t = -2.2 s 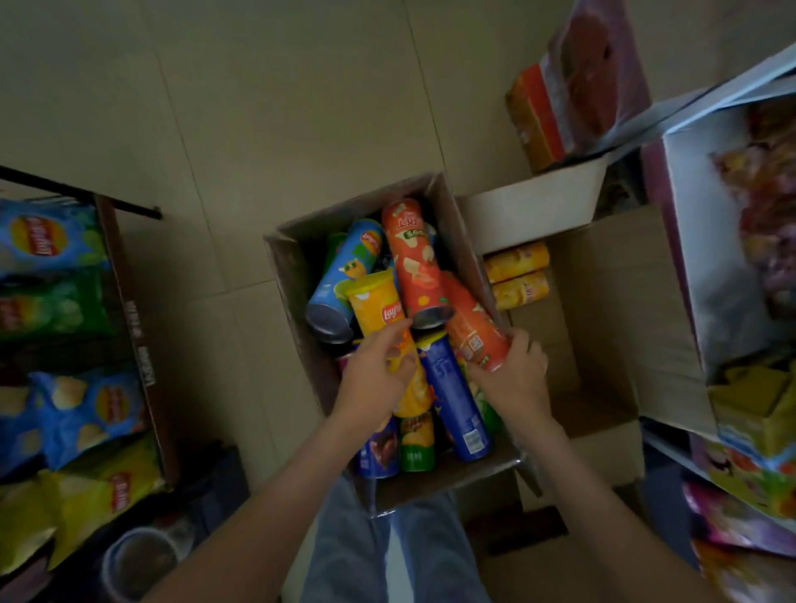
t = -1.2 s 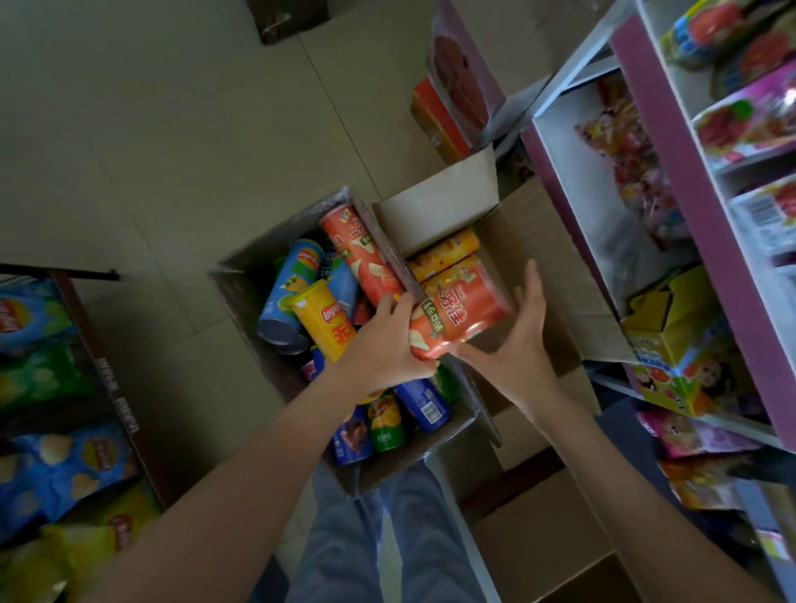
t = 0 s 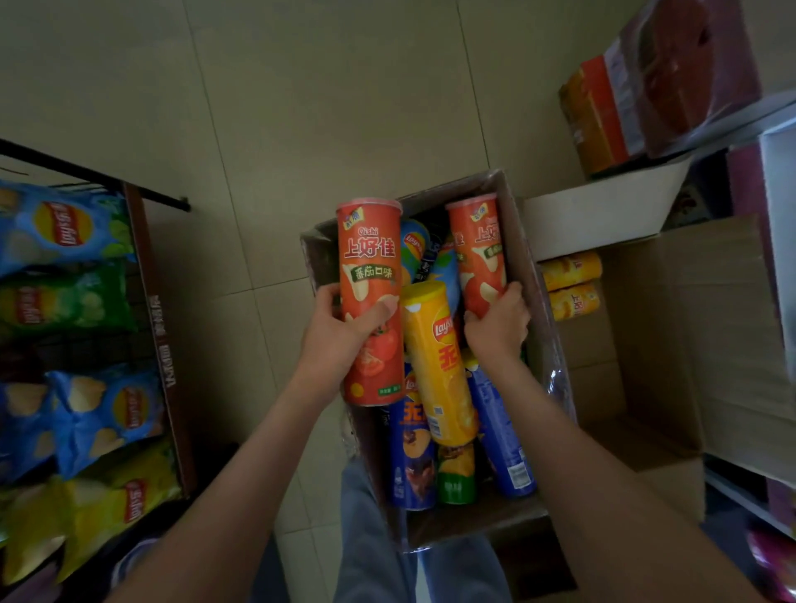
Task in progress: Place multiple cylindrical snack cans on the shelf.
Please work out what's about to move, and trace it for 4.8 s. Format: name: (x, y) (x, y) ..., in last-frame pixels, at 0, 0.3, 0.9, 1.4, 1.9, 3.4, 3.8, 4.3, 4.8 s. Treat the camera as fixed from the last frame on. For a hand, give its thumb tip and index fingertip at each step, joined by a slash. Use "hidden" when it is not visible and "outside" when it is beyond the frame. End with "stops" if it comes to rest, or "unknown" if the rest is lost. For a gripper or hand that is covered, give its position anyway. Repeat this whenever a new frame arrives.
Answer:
red Oishi tomato chip can: (371, 302) (375, 303) (671, 437) hidden hidden hidden hidden hidden hidden
red Oishi tomato chip can: (480, 259) (473, 266) outside hidden hidden hidden hidden hidden hidden
left hand: (393, 298)/(359, 283) (399, 299)/(362, 285) outside/(602, 355) unknown
right hand: (468, 311)/(511, 283) (449, 306)/(496, 284) outside unknown

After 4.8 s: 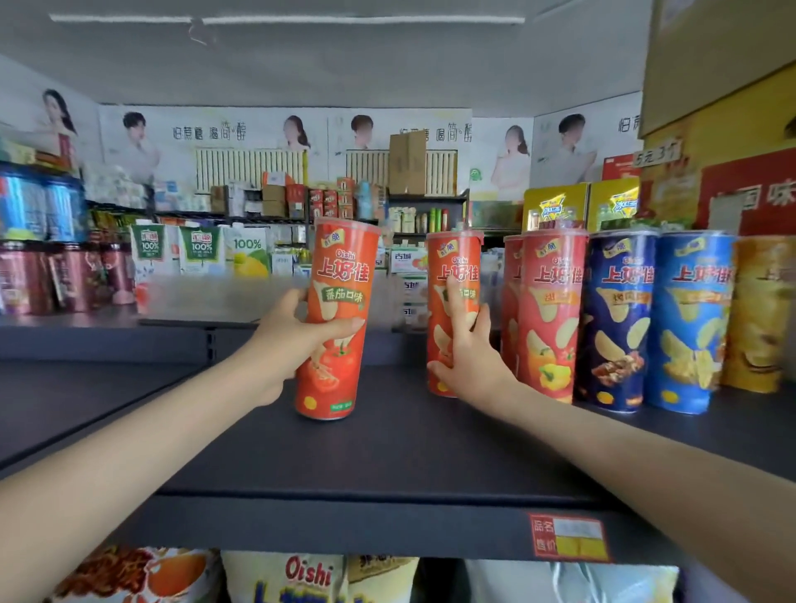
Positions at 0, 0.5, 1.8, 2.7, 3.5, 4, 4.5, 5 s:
red Oishi tomato chip can: (336, 318) (435, 324) (541, 329) (506, 327) (486, 321) (504, 323) hidden hidden
red Oishi tomato chip can: (453, 313) (474, 306) (455, 309) (466, 308) hidden hidden hidden hidden
left hand: (364, 316)/(334, 293) (463, 324)/(431, 300) (466, 351)/(431, 268) (479, 352)/(436, 277) (503, 365)/(469, 315) (478, 362)/(440, 331) outside unknown
right hand: (432, 360)/(457, 274) (445, 368)/(477, 299) (513, 378)/(582, 267) (484, 379)/(543, 270) (537, 385)/(548, 323) (512, 393)/(506, 370) outside unknown

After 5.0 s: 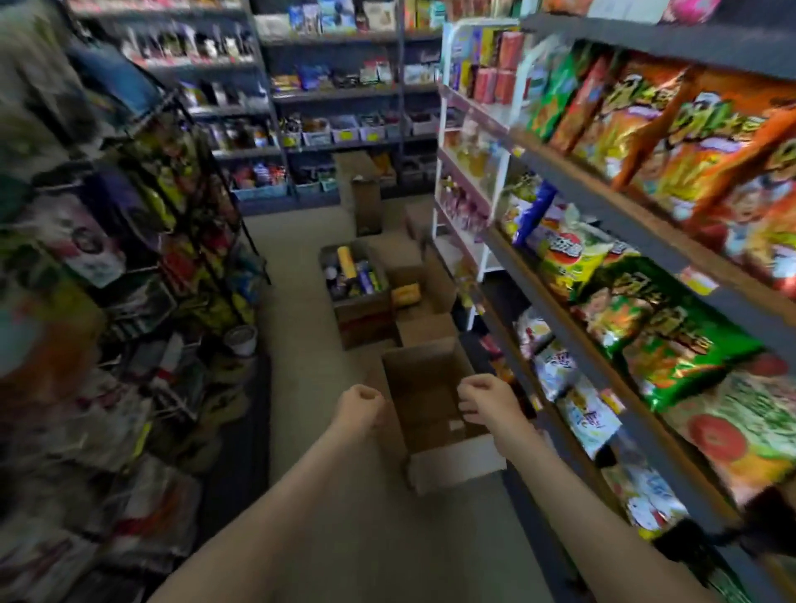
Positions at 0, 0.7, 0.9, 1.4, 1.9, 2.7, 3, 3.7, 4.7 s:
golden yellow Oishi chip can: (405, 292) (405, 292) (405, 292) (405, 292) (405, 292) (405, 292) (405, 292) (402, 292) (404, 310)
left hand: (378, 398)/(378, 397) (308, 258)/(307, 260) (301, 246)/(303, 245) (312, 231)/(311, 231) (325, 251)/(323, 250) (338, 261)/(339, 259) (347, 251)/(348, 249) (405, 275)/(414, 270) (401, 295)/(408, 290)
right hand: (458, 388)/(457, 385) (375, 251)/(381, 253) (360, 238)/(367, 240) (360, 229)/(366, 231) (351, 255)/(359, 258) (345, 261)/(361, 265) (349, 256)/(364, 258) (409, 288)/(423, 295) (413, 298)/(436, 298)

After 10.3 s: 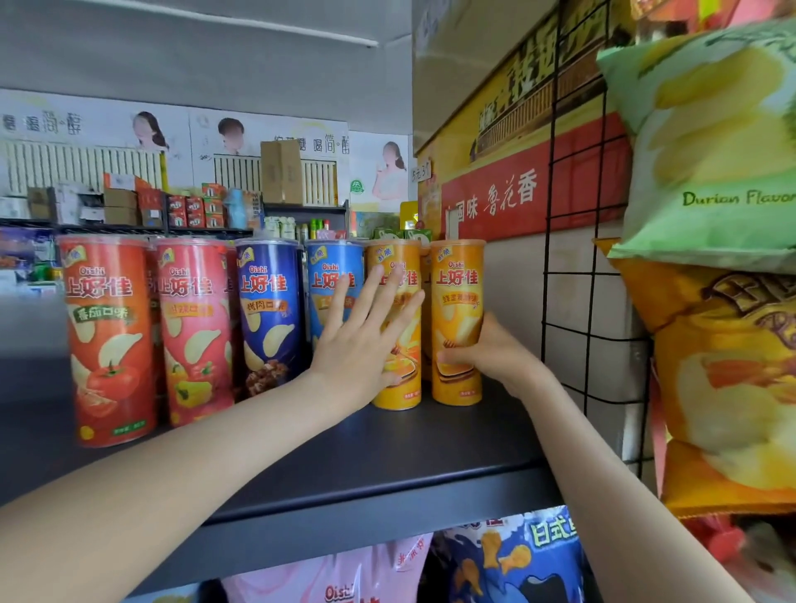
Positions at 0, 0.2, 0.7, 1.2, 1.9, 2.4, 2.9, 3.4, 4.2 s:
golden yellow Oishi chip can: (396, 324) (395, 324) (389, 325) (380, 330) stops
golden yellow Oishi chip can: (456, 322) (454, 321) (448, 324) (429, 332) stops
left hand: (400, 382)/(413, 282) (410, 377)/(418, 287) (416, 394)/(419, 318) outside unknown
right hand: (430, 354)/(452, 317) (427, 355)/(453, 321) (449, 363)/(471, 335) outside unknown

